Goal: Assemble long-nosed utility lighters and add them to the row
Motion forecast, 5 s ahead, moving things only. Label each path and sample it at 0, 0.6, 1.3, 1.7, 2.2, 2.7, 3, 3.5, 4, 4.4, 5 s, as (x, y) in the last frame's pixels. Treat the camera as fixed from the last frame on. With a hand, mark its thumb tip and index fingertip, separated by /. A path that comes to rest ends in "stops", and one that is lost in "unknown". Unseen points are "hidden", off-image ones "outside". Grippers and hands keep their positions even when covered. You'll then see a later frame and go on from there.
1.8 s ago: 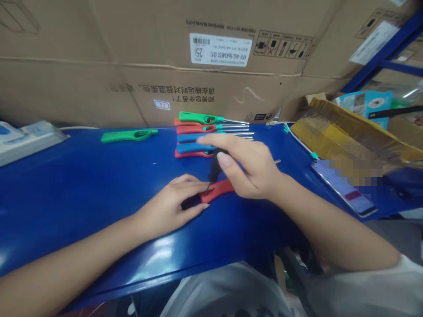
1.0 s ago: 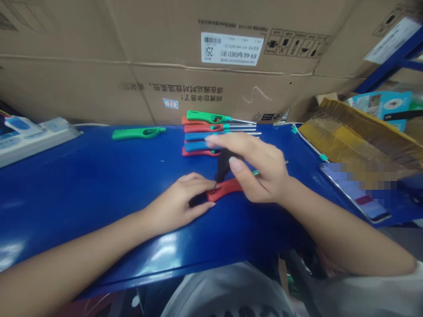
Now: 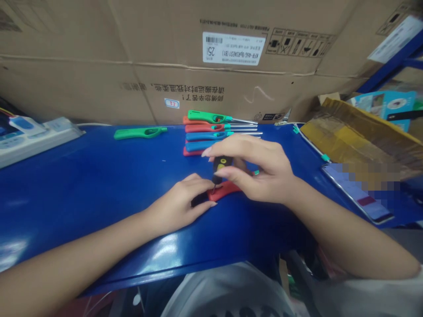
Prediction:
red long-nosed lighter: (229, 188) (230, 187) (223, 193) (234, 186) (233, 185) (224, 133) (214, 122) stops
black and yellow screwdriver: (221, 167) (221, 162) (216, 170) (262, 119) (290, 122) (287, 145) (287, 143) (287, 143) (287, 143) (288, 138) (291, 141)
green lighter shell half: (140, 132) (140, 132) (140, 132) (140, 132) (140, 132) (140, 132) (140, 132) (140, 132) (140, 132) (140, 132) (138, 110)
green lighter shell half: (140, 136) (140, 136) (140, 136) (140, 136) (140, 136) (140, 136) (140, 136) (140, 136) (140, 136) (140, 136) (140, 123)
left hand: (215, 202)/(222, 193) (216, 201)/(225, 191) (215, 201)/(224, 194) (212, 203)/(222, 185) (214, 197)/(221, 181) (204, 141)/(207, 131) (202, 125)/(202, 119) (198, 126)/(197, 121) (201, 126)/(198, 121) (172, 123)/(172, 119) (136, 135)/(132, 127)
right hand: (218, 172)/(203, 160) (223, 166)/(203, 145) (213, 174)/(196, 163) (270, 109)/(263, 94) (288, 130)/(284, 127) (280, 152)/(281, 149) (281, 153)/(282, 149) (281, 152)/(283, 149) (290, 152)/(285, 151) (288, 143)/(281, 143) (272, 129)/(267, 133)

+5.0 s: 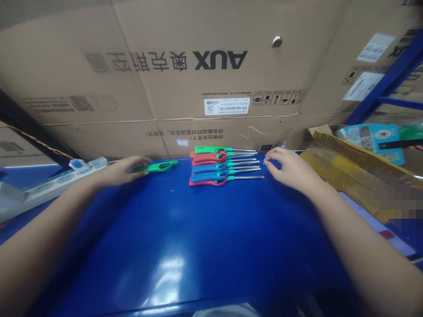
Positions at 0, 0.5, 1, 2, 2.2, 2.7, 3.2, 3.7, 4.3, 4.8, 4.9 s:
green lighter shell half: (157, 166) (217, 209) (218, 208) (218, 204) (220, 204) (219, 204) (217, 204) (214, 201) stops
green lighter shell half: (157, 170) (217, 213) (218, 213) (216, 223) stops
metal nozzle tube with wires: (307, 174) (307, 174) (307, 174) (307, 174) (307, 174) (299, 160) (294, 148) (238, 199) (235, 199) (236, 217) (236, 220)
left hand: (154, 171)/(151, 163) (212, 218)/(219, 206) (209, 217)/(215, 202) (208, 211)/(211, 194) (209, 224)/(217, 208) (202, 225)/(216, 213) (195, 223)/(207, 215) (189, 219)/(199, 213) (209, 217)/(212, 207) (210, 218)/(207, 219) (210, 217)/(206, 218)
right hand: (265, 162)/(263, 165) (237, 218)/(234, 213) (238, 217)/(237, 216) (236, 218)/(247, 219) (238, 202)/(251, 203) (298, 172)/(304, 167) (286, 153)/(287, 151) (238, 203)/(244, 204) (240, 203)/(231, 200) (241, 223)/(240, 222) (241, 225)/(240, 226)

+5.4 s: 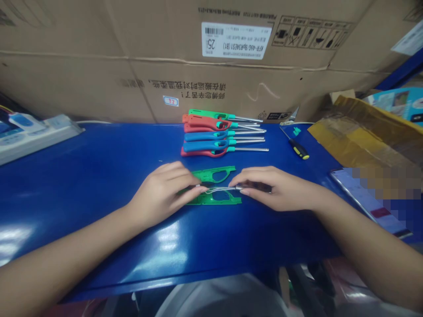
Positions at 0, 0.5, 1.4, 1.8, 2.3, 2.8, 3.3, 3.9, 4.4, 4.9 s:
metal nozzle tube with wires: (238, 188) (238, 195) (239, 195) (241, 196) (241, 199) (241, 197) (239, 199) stops
left hand: (204, 191)/(201, 188) (205, 194)/(205, 190) (203, 195)/(209, 190) (204, 196)/(209, 193) stops
right hand: (242, 193)/(230, 190) (244, 197)/(237, 196) (246, 198)/(233, 202) (245, 199)/(242, 198) (245, 205)/(248, 203) (243, 195)/(247, 199) (247, 201)/(245, 202) (250, 197)/(245, 202) (244, 201)/(246, 199) (243, 192)/(250, 200)

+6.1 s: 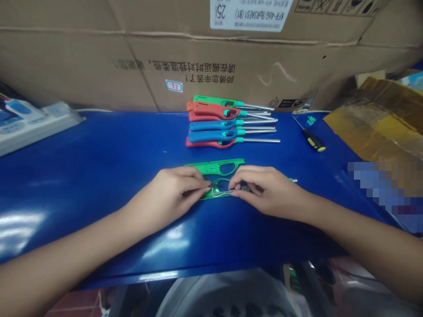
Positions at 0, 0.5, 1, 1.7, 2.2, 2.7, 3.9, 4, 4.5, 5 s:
left hand: (208, 189)/(212, 191) (207, 201)/(209, 191) (211, 196)/(214, 192) (209, 200)/(223, 197) (209, 200)/(222, 198) (209, 199)/(220, 197) (206, 200)/(230, 194) (205, 201)/(229, 194) (199, 204)/(229, 193) (202, 205)/(226, 194)
right hand: (234, 191)/(232, 192) (240, 195)/(236, 196) (241, 196)/(244, 196) (242, 186)/(235, 189) (242, 189)/(232, 190) (243, 190)/(233, 191) (238, 188)/(236, 192) stops

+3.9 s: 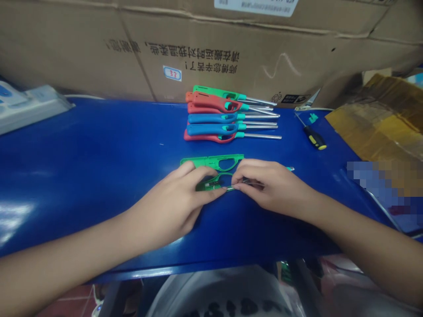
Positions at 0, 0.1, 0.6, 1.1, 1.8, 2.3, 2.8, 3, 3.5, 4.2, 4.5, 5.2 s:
metal nozzle tube with wires: (243, 183) (243, 183) (243, 184) (237, 187) (236, 186) (236, 185) (242, 184) (243, 184) (243, 184) (260, 179) stops
small teal plastic trigger: (313, 117) (313, 117) (313, 117) (313, 117) (313, 117) (313, 117) (313, 117) (313, 117) (313, 117) (313, 117) (309, 118) (300, 121)
left hand: (203, 196)/(229, 190) (203, 197)/(228, 190) (197, 199)/(228, 189) (200, 201)/(225, 190) (210, 197)/(214, 183) (206, 197)/(212, 184) (204, 195)/(220, 180) (203, 194)/(218, 181) (201, 195)/(216, 182) (197, 189)/(217, 177) stops
right hand: (237, 184)/(235, 189) (237, 184)/(234, 189) (237, 184)/(236, 188) (237, 184)/(237, 188) (237, 183)/(239, 187) (237, 184)/(233, 183) (237, 187)/(228, 184) (236, 186)/(231, 186) (234, 195)/(238, 194) (310, 120)/(303, 114) (309, 119)/(306, 115) (310, 126)/(314, 118)

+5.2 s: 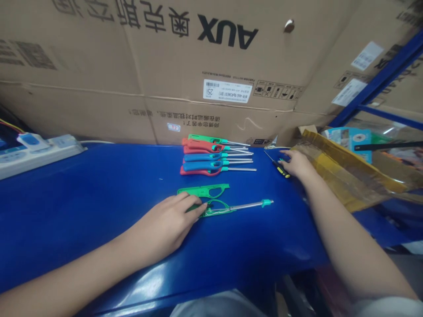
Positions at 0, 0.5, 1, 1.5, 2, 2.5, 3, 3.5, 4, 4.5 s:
black and yellow screwdriver: (281, 168) (274, 159) (275, 162) (276, 165) (278, 169) stops
small teal plastic trigger: (268, 158) (264, 159) (260, 170) (262, 164) (218, 200) (217, 205) (219, 199) (219, 206) stops
left hand: (194, 216)/(209, 207) (195, 215)/(210, 206) (198, 214)/(211, 204) (197, 215)/(211, 205) (200, 215)/(212, 207) (199, 215)/(215, 211) (194, 220)/(214, 214) (193, 226)/(215, 218) (197, 225)/(218, 217) (202, 219)/(213, 211)
right hand: (278, 160)/(279, 154) (263, 161)/(262, 152) (258, 173)/(262, 170) (263, 168)/(265, 170) (224, 206)/(224, 207) (221, 210)/(223, 211) (224, 205)/(228, 207) (228, 209)/(229, 212) (225, 210)/(225, 213) (227, 212)/(226, 215)

